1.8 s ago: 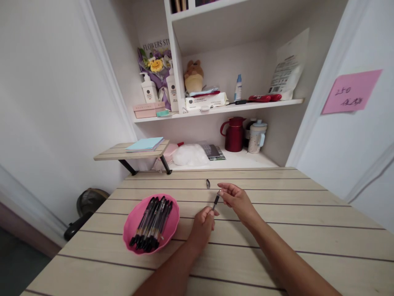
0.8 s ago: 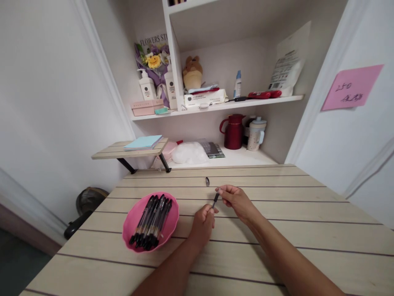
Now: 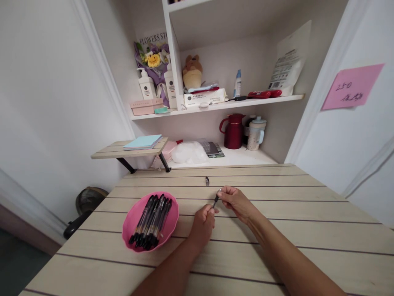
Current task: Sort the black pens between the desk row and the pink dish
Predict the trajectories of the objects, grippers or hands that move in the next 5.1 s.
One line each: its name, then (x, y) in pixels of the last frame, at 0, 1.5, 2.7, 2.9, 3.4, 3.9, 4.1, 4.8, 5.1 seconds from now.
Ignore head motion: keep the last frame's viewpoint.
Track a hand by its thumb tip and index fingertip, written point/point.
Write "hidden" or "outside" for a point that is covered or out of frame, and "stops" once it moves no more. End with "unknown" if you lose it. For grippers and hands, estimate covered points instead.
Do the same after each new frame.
black gel pen: (213, 208) (212, 206) (199, 196) (200, 197) (199, 195) (208, 200) (209, 202) (212, 205) (211, 206)
clear and black pen cap: (207, 181) (207, 181) hidden hidden hidden (221, 174) (221, 176) (217, 191) (217, 193)
left hand: (214, 210)/(218, 213) (213, 210)/(217, 214) (199, 198)/(204, 205) (200, 198)/(205, 206) (200, 198)/(204, 205) (208, 202)/(212, 210) (210, 204)/(214, 212) (212, 209)/(216, 212) (213, 211)/(216, 213)
right hand: (219, 194)/(221, 196) (216, 191)/(215, 192) (198, 181)/(194, 183) (198, 182)/(197, 184) (202, 180)/(204, 179) (221, 171)/(220, 175) (222, 174)/(223, 177) (215, 193)/(214, 188) (215, 195)/(214, 190)

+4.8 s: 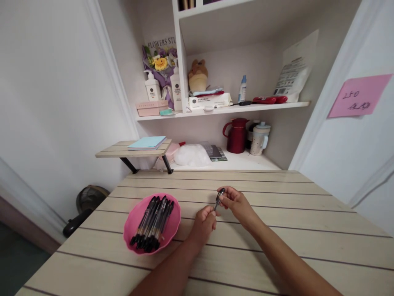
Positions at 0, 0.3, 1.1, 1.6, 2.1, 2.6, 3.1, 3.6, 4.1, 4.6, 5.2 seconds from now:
black gel pen: (215, 209) (214, 210) (197, 199) (154, 211) (151, 211) hidden hidden hidden hidden hidden hidden
clear and black pen cap: (220, 195) (220, 197) (205, 185) (158, 201) (153, 204) hidden hidden hidden hidden hidden hidden
pink plastic dish: (153, 224) (153, 224) (153, 224) (153, 224) (153, 224) (153, 223) (162, 223) (172, 218) (174, 214) stops
bunch of black pens: (153, 224) (153, 224) (153, 224) (153, 224) (153, 224) (153, 224) (160, 226) (173, 220) (177, 215) (189, 211) (189, 211)
left hand: (215, 213)/(218, 216) (216, 215)/(219, 218) (195, 207)/(198, 207) (152, 223)/(153, 224) (150, 216)/(146, 214) (126, 221)/(130, 219) (136, 219)/(142, 217) (147, 213)/(153, 210) (150, 209)/(155, 206) (166, 197)/(166, 192) (213, 192)/(212, 179)
right hand: (218, 197)/(218, 192) (219, 199)/(218, 194) (223, 227)/(221, 230) (223, 232)/(220, 235) (222, 235)/(222, 240) (184, 223)/(184, 213) (186, 225)/(182, 222) (195, 221)/(192, 217) (197, 217)/(195, 213) (214, 210)/(212, 208) (276, 192)/(284, 206)

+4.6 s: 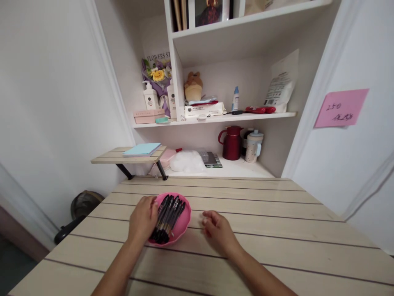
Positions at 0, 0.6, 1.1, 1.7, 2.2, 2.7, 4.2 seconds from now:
bunch of black pens: (166, 219) (166, 219) (166, 219) (166, 219) (166, 219) (166, 219) (184, 235)
left hand: (156, 203)/(157, 199) (203, 200)/(202, 186) (181, 190)/(175, 171) (182, 190)/(174, 171) (189, 188)/(184, 175) (145, 220)/(148, 220) (161, 248)/(176, 216)
right hand: (204, 218)/(202, 216) (261, 201)/(268, 215) (272, 186)/(295, 166) (274, 184)/(304, 166) (249, 188)/(248, 182) (253, 222)/(250, 218) (252, 243)/(249, 245)

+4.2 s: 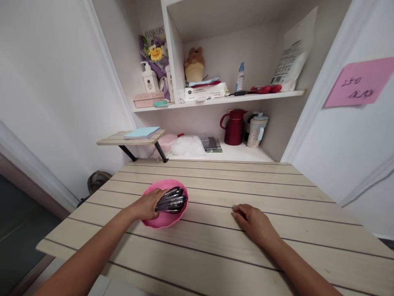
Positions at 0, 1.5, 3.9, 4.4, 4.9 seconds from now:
bunch of black pens: (169, 201) (159, 198) (148, 201) stops
left hand: (156, 215)/(170, 191) (162, 207)/(155, 193) (186, 157)/(189, 173) (182, 155)/(185, 172) unknown
right hand: (236, 214)/(234, 216) (237, 213)/(235, 216) (266, 158)/(256, 173) (276, 153)/(263, 171) (260, 157)/(253, 170)

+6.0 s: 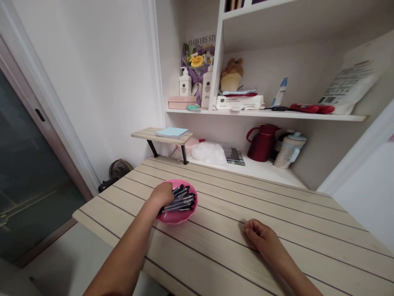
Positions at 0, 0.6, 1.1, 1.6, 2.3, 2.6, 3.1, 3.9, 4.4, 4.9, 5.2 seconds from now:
black gel pen: hidden (181, 185) (203, 198) (251, 239) (250, 237) (253, 239) (255, 244) (248, 234) stops
clear and black pen cap: hidden (191, 178) (214, 184) (258, 223) (258, 222) (262, 222) (287, 216) (276, 216) (270, 215) (273, 216) (276, 216)
left hand: (171, 194)/(173, 193) (186, 186)/(187, 190) (209, 194)/(211, 200) (261, 226)/(255, 233) (260, 228)/(255, 236) (263, 229)/(257, 239) (264, 238)/(269, 242) (255, 224)/(257, 230) stops
right hand: (246, 230)/(248, 236) (247, 228)/(249, 234) (247, 221)/(247, 228) (257, 207)/(257, 216) (261, 206)/(253, 213) (268, 207)/(261, 219) (298, 206)/(292, 212) (259, 209)/(257, 213) (258, 210)/(257, 216) (258, 209)/(257, 215) (261, 209)/(256, 213)

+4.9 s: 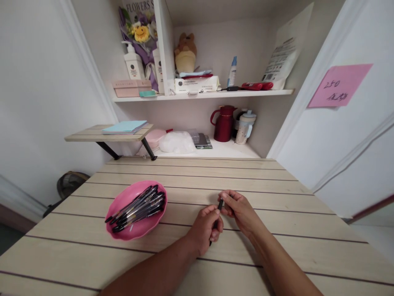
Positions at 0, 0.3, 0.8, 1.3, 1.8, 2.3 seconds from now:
black gel pen: (216, 221) (216, 221) (217, 221) (213, 215) (218, 213) (270, 185)
left hand: (221, 210)/(223, 214) (221, 211)/(223, 215) (222, 211)/(225, 215) (217, 208)/(216, 198) (222, 211)/(221, 200) (225, 212)/(224, 210)
right hand: (221, 195)/(222, 200) (224, 193)/(221, 198) (230, 190)/(226, 191) (213, 201)/(219, 206) (216, 198)/(222, 202) (266, 176)/(265, 176)

